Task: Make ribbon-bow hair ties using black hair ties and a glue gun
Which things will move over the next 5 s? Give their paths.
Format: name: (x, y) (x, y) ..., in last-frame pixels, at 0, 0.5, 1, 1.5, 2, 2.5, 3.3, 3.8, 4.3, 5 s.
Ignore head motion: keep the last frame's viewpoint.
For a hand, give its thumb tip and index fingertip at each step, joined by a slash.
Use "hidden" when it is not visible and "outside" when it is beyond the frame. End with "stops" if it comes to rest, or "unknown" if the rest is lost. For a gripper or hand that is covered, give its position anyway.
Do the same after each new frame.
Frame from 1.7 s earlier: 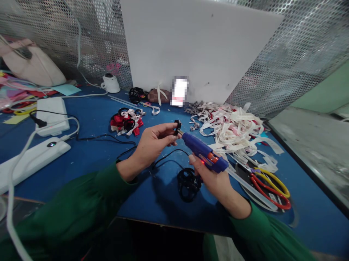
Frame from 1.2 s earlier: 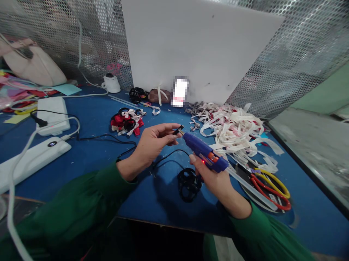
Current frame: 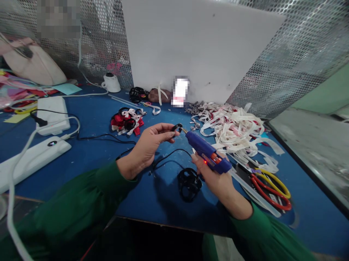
blue hot glue gun: (207, 152) (202, 153) (191, 158) (187, 161) (199, 155) (210, 145) (200, 149) (194, 146) stops
black hair tie: (177, 128) (180, 132) (179, 132) (177, 133) (175, 131) (178, 131) (169, 126) (173, 130) stops
left hand: (180, 133)/(176, 129) (182, 136)/(180, 130) (180, 133)/(179, 130) (178, 131)/(176, 131) (175, 129)/(174, 128) (180, 134)/(177, 130) (167, 127)/(166, 124) (172, 132)/(171, 129) (174, 135)/(174, 132) (174, 135)/(174, 132)
right hand: (190, 153)/(195, 159) (189, 157)/(197, 160) (193, 160)/(195, 162) (194, 158)/(195, 163) (189, 158)/(198, 161) (203, 145)/(199, 156) (196, 142)/(194, 147) (201, 144)/(208, 156) (206, 103)/(205, 104) (203, 101)/(203, 101)

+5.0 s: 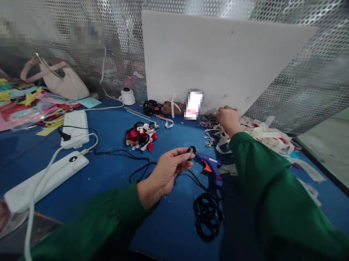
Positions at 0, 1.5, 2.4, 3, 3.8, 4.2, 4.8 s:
black hair tie: (191, 152) (199, 158) (198, 157) (196, 153) (195, 154) (196, 154) (193, 152)
white ribbon bow: hidden (209, 164) (216, 161) (219, 158) hidden hidden hidden
left hand: (191, 155)/(191, 151) (206, 167)/(200, 159) (200, 162)/(200, 156) (199, 159)/(197, 153) (197, 159)/(197, 155) (197, 159)/(198, 155) (195, 157)/(194, 153)
right hand: (219, 113)/(218, 113) (207, 167)/(210, 166) (216, 163)/(218, 166) (222, 159)/(224, 161) (217, 138)/(215, 137) (217, 138)/(214, 136) (212, 139)/(211, 139)

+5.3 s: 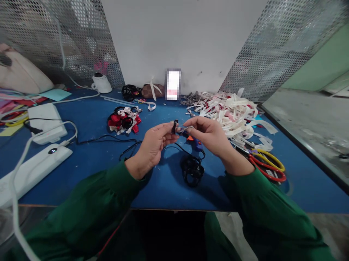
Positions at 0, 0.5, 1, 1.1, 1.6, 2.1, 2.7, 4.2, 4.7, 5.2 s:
black hair tie: (174, 126) (178, 126) (182, 125) (182, 126) (183, 126) (177, 125) (177, 125) (184, 126) stops
gray ribbon bow: (183, 129) (184, 131) (185, 131) (185, 132) (186, 131) (186, 129) (185, 127) (189, 133) stops
left hand: (176, 122)/(177, 126) (183, 130)/(180, 127) (184, 131)/(183, 128) (185, 131)/(184, 128) (185, 132)/(184, 128) (183, 130)/(180, 126) (184, 134)/(182, 127) (188, 134)/(187, 129) (190, 134)/(190, 130) (190, 136)/(186, 133)
right hand: (187, 130)/(185, 127) (186, 127)/(188, 128) (189, 127)/(190, 129) (190, 127)/(190, 129) (190, 127)/(191, 128) (191, 134)/(184, 133) (186, 137)/(180, 138) (190, 129)/(192, 129) (190, 127)/(194, 129) (186, 130)/(191, 131)

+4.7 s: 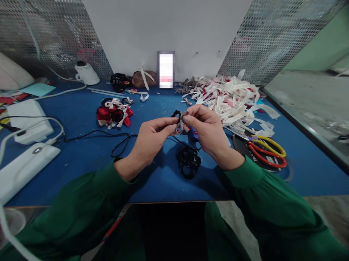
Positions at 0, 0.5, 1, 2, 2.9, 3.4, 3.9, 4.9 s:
gray ribbon bow: (181, 124) (180, 124) (178, 125) (178, 130) (179, 125) (176, 126) (173, 123) (173, 124)
left hand: (182, 124)/(182, 120) (182, 126)/(179, 123) (181, 126)/(178, 125) (178, 125)/(180, 128) (180, 122)/(177, 121) (178, 120)/(174, 127) (182, 127)/(176, 124) (183, 130)/(177, 127)
right hand: (182, 116)/(187, 118) (178, 120)/(184, 121) (177, 121)/(182, 122) (179, 122)/(181, 121) (184, 118)/(186, 119) (179, 123)/(179, 126) (180, 124)/(181, 126) (181, 126)/(181, 129)

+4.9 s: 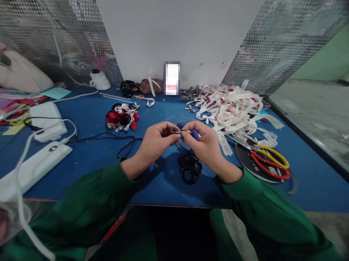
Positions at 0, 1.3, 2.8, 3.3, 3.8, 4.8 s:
white ribbon bow: hidden (219, 115) (192, 115) (178, 131) (176, 129) (182, 137)
right hand: (184, 133)/(184, 135) (218, 113)/(216, 111) (199, 118)/(200, 120) (184, 133)/(185, 133) (181, 134)/(185, 134) (187, 133)/(187, 136)

